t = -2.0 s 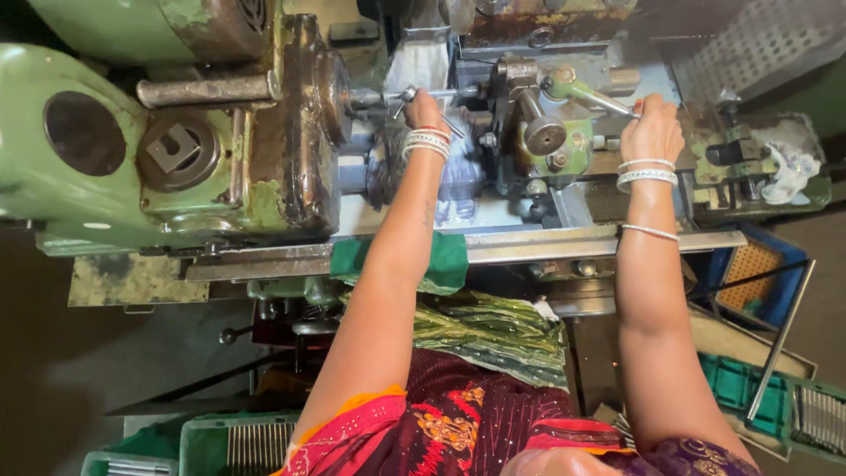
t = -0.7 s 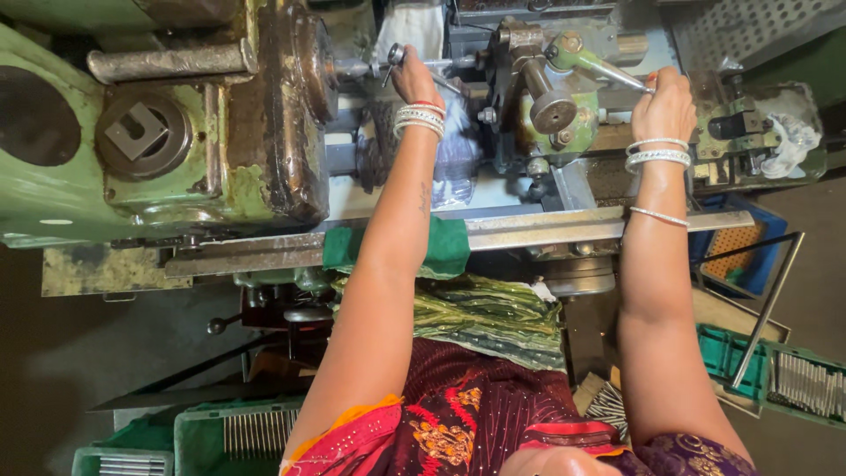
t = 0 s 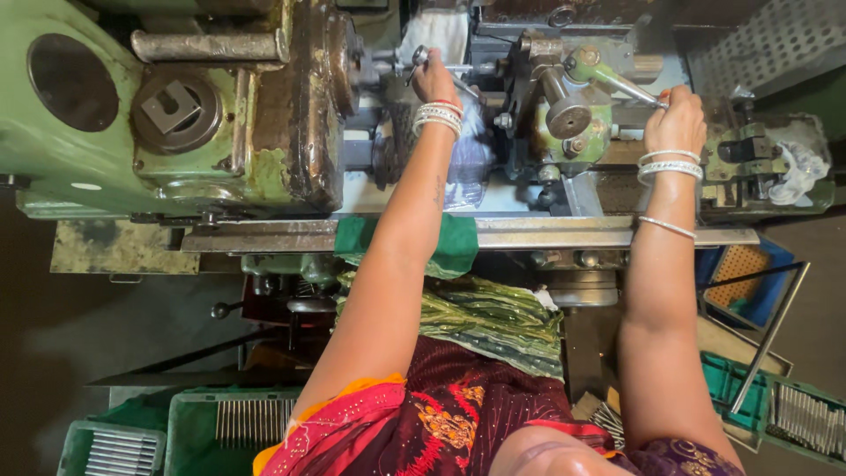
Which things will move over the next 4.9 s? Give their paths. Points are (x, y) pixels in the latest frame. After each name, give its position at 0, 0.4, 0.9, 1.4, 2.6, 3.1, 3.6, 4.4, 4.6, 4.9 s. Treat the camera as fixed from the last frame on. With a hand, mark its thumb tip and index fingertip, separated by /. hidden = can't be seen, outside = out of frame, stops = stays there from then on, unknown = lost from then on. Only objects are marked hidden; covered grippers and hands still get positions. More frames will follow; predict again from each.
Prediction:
tailstock lever with black knob: (624, 86) (615, 91) (635, 84) (621, 97) (641, 104) stops
steel handwheel with crank handle: (583, 288) (583, 288) (583, 288) (583, 288) (595, 297) (583, 327) stops
steel rod: (452, 69) (449, 80) (446, 94) (445, 90) (399, 118) (219, 394) (262, 392) (295, 430) (289, 455) (294, 456)
steel rod: (456, 82) (441, 70) (438, 76) (436, 70) (428, 68) (428, 68) hidden hidden hidden hidden
small metal lathe dog clamp: (398, 66) hidden hidden hidden (397, 111) (218, 385) (264, 383) (337, 317) (342, 322) (340, 327)
small metal lathe dog clamp: (420, 57) (403, 55) (403, 69) (398, 68) (412, 87) hidden hidden hidden hidden hidden
left hand: (430, 34)/(440, 48) (414, 30)/(418, 38) (407, 39)/(413, 44) (395, 37)/(412, 36) (425, 129)/(401, 100) (229, 377)/(209, 381) (272, 383)/(253, 383) (294, 441)/(282, 430) (274, 458)/(278, 451) (267, 463)/(278, 456)
right hand: (663, 105)/(667, 94) (652, 118)/(655, 111) (670, 95)/(669, 88) (648, 128)/(651, 119) (658, 266)/(657, 250) (349, 356)/(350, 349) (278, 361)/(280, 370) (348, 327)/(348, 331) stops

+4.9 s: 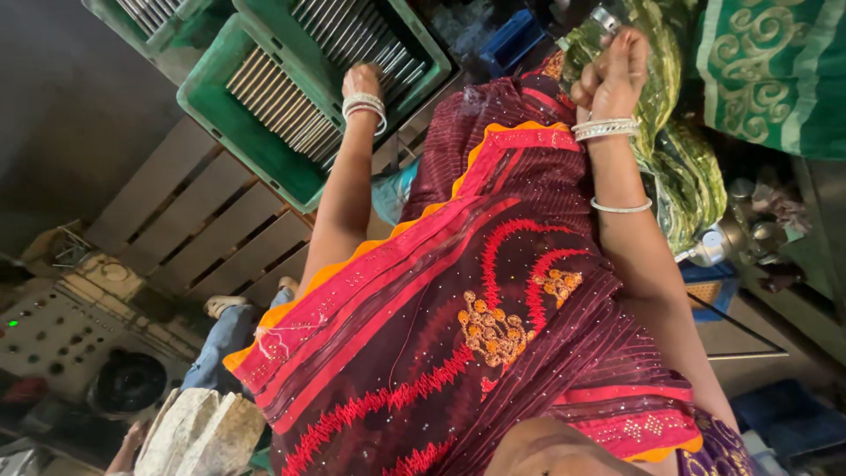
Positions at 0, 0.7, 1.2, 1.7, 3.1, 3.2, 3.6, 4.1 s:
steel rod: hidden hidden hidden (315, 144) (681, 75) (671, 77) (636, 107) (689, 141)
small metal lathe dog clamp: (607, 20) (587, 21) (589, 19) (594, 23) (688, 62) (675, 73) (620, 101) (685, 146)
left hand: (374, 61)/(383, 65) (408, 65)/(406, 65) (354, 58)/(366, 43) (329, 144)/(318, 144) (699, 83)/(708, 61) (694, 100)/(703, 76) (667, 113)/(647, 106) (727, 148)/(695, 132)
right hand: (626, 37)/(615, 42) (614, 36)/(605, 42) (611, 32)/(605, 39) (618, 36)/(610, 43) (701, 76)/(691, 74) (682, 66)/(663, 82) (627, 89)/(583, 130) (672, 159)/(662, 165)

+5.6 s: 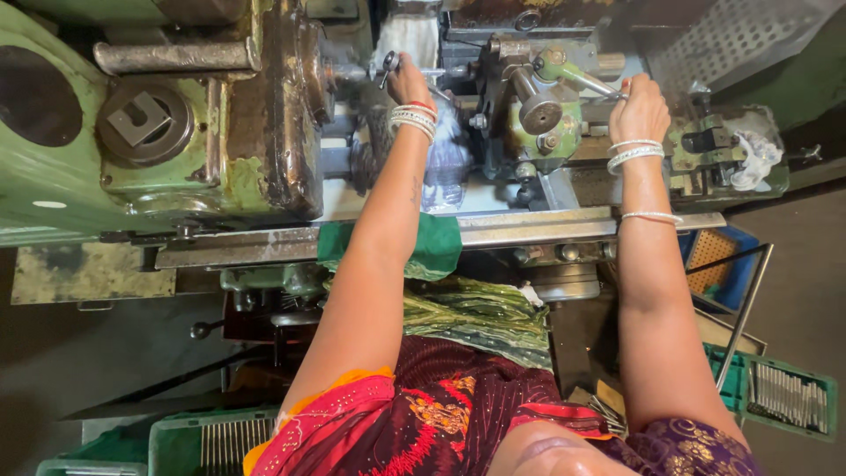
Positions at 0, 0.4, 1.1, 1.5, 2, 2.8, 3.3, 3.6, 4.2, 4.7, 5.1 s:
tailstock lever with black knob: (591, 82) (591, 80) (596, 82) (590, 87) (605, 78) (594, 89) (610, 65) stops
steel handwheel with crank handle: (566, 283) (566, 283) (566, 283) (566, 283) (566, 283) (566, 283) (557, 281) (568, 276) (597, 276) stops
steel rod: (430, 71) (430, 71) (430, 71) (430, 71) (419, 99) (420, 89) (441, 84) (353, 168) (256, 393) (265, 435) (265, 430)
steel rod: (426, 86) (425, 84) (425, 85) (416, 78) (416, 83) (409, 72) (408, 66) (408, 66) hidden hidden hidden
small metal lathe dog clamp: (391, 62) (389, 60) (390, 60) (377, 63) (378, 74) (367, 70) (375, 68) (375, 68) hidden hidden hidden
small metal lathe dog clamp: (371, 70) (371, 70) (371, 70) hidden hidden hidden hidden (338, 134) (268, 356) (319, 348) (328, 349)
left hand: (397, 42)/(401, 49) (394, 40)/(399, 49) (394, 39)/(403, 48) (386, 35)/(395, 38) (379, 46)/(394, 52) (364, 37)/(381, 42) (459, 102)/(438, 80) (355, 144)/(325, 121) (284, 345)/(264, 348) (329, 345)/(307, 342) (335, 349)/(313, 345)
right hand: (627, 79)/(632, 86) (630, 79)/(635, 87) (631, 82)/(635, 89) (622, 106)/(625, 104) (637, 85)/(636, 77) (637, 108)/(633, 92) (633, 229)/(636, 221) (625, 242)/(621, 228) (309, 322)/(309, 319) (340, 318)/(345, 328) (343, 320)/(347, 331)

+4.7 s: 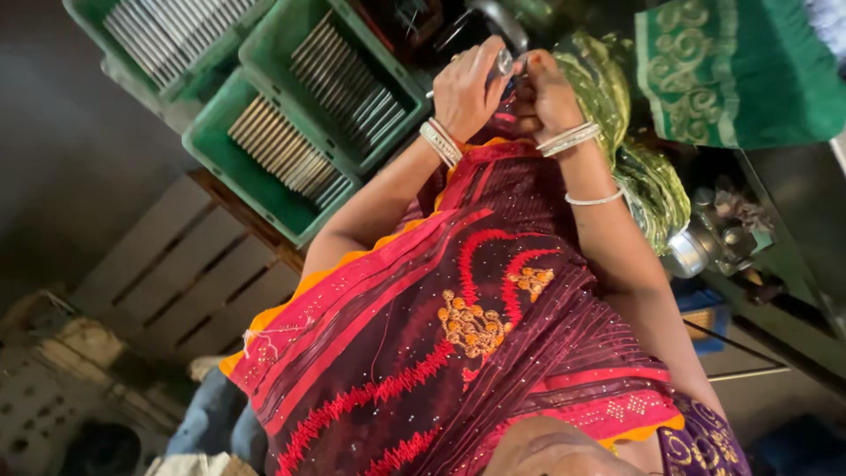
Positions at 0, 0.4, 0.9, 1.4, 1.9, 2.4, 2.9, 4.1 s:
steel rod: (476, 74) (477, 78) (478, 99) (413, 101) (327, 113) hidden hidden hidden
steel rod: hidden hidden hidden hidden hidden (292, 189) (256, 176) (652, 138)
small metal lathe dog clamp: (504, 61) (510, 74) (502, 98) (598, 43) (582, 76) (586, 78) (549, 68) (636, 132)
left hand: (506, 69)/(500, 43) (503, 78)/(498, 52) (511, 93)/(502, 57) (426, 94)/(425, 84) (325, 110)/(333, 100) (299, 184)/(280, 191) (279, 167)/(280, 164) (658, 164)/(678, 145)
right hand: (529, 58)/(522, 72) (530, 63)/(522, 77) (529, 73)/(517, 88) (602, 63)/(595, 66) (594, 96)/(590, 101) (600, 94)/(591, 100) (565, 85)/(558, 93) (649, 133)/(635, 145)

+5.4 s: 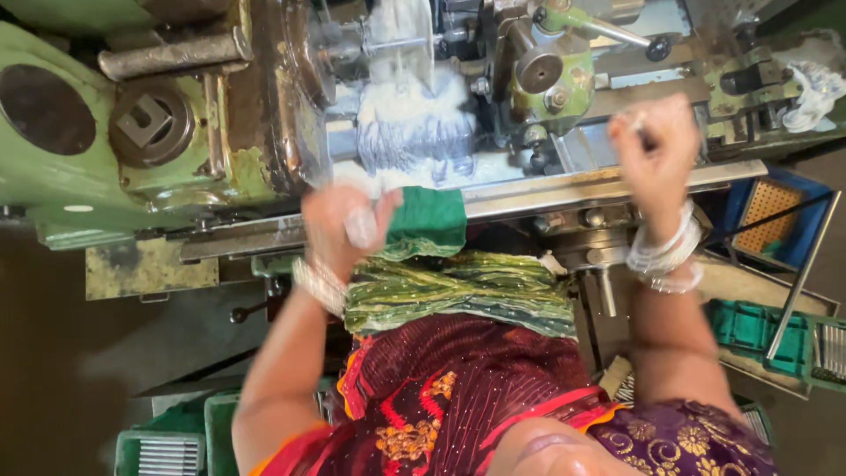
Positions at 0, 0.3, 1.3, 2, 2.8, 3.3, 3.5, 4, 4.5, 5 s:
tailstock lever with black knob: (613, 30) (613, 30) (606, 31) (607, 31) (594, 39) (607, 28) (611, 27) (614, 26) (601, 41) (609, 35)
steel rod: (399, 44) (399, 44) (399, 44) (399, 44) (412, 62) (419, 72) (416, 79) (397, 76) (401, 56) (407, 55)
steel rod: (360, 218) (416, 62) (417, 53) (418, 54) (411, 44) (433, 58) (430, 64) (412, 62) (411, 44) (410, 46)
small metal lathe dog clamp: (360, 225) (373, 29) (379, 38) (379, 37) (366, 39) (393, 49) (390, 51) (376, 50) (369, 49) (367, 51)
left hand: (391, 187)/(370, 208) (405, 0)/(408, 9) (379, 15)/(387, 30) (378, 16)/(385, 33) (372, 6)/(382, 15) (395, 21)/(404, 32) (391, 26)/(404, 43) (377, 28)/(395, 42) (364, 17)/(380, 19) (358, 16)/(377, 16)
right hand: (625, 123)/(623, 130) (667, 20)/(661, 14) (649, 47)/(644, 36) (649, 49)/(643, 35) (634, 55)/(633, 49) (645, 44)/(644, 32) (649, 45)/(646, 30) (653, 43)/(650, 27) (636, 66)/(638, 54) (650, 61)/(642, 29)

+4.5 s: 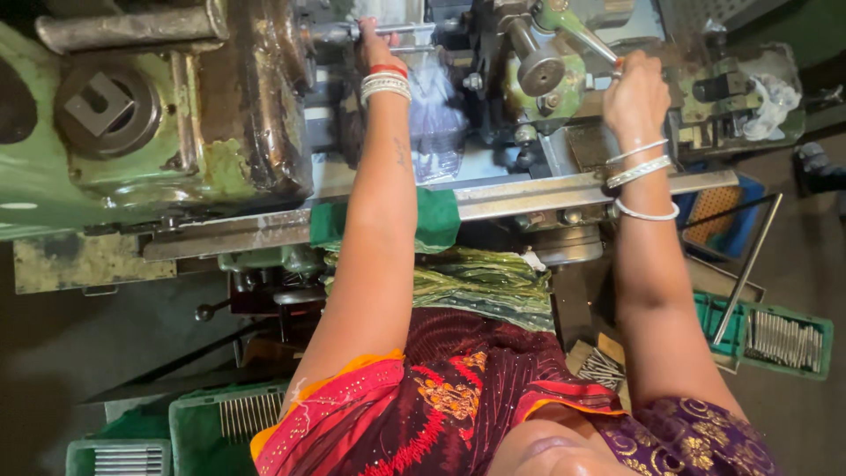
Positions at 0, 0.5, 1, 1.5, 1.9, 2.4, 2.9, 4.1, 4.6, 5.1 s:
steel handwheel with crank handle: (568, 246) (568, 246) (576, 245) (566, 258) (558, 269) stops
steel rod: (410, 49) (406, 49) (320, 151) (207, 284) (269, 367) (283, 392) (308, 369) hidden hidden hidden
steel rod: hidden hidden hidden hidden hidden hidden hidden outside outside (230, 404)
small metal lathe dog clamp: hidden hidden hidden (159, 262) (270, 364) (304, 374) (317, 305) (342, 295) (329, 311) (328, 286)
left hand: outside outside (460, 53)/(432, 36) (196, 250)/(177, 244) (278, 360)/(258, 366) (304, 366)/(280, 368) (310, 379)/(289, 373) outside (264, 455)/(268, 465) (234, 386)/(243, 378)
right hand: (625, 69)/(627, 56) (640, 66)/(635, 33) (661, 204)/(682, 186) (539, 245)/(534, 228) (306, 325)/(305, 325) (295, 358)/(303, 368) (328, 301)/(329, 302) (354, 294)/(357, 297) (344, 302)/(344, 308) (345, 283)/(344, 293)

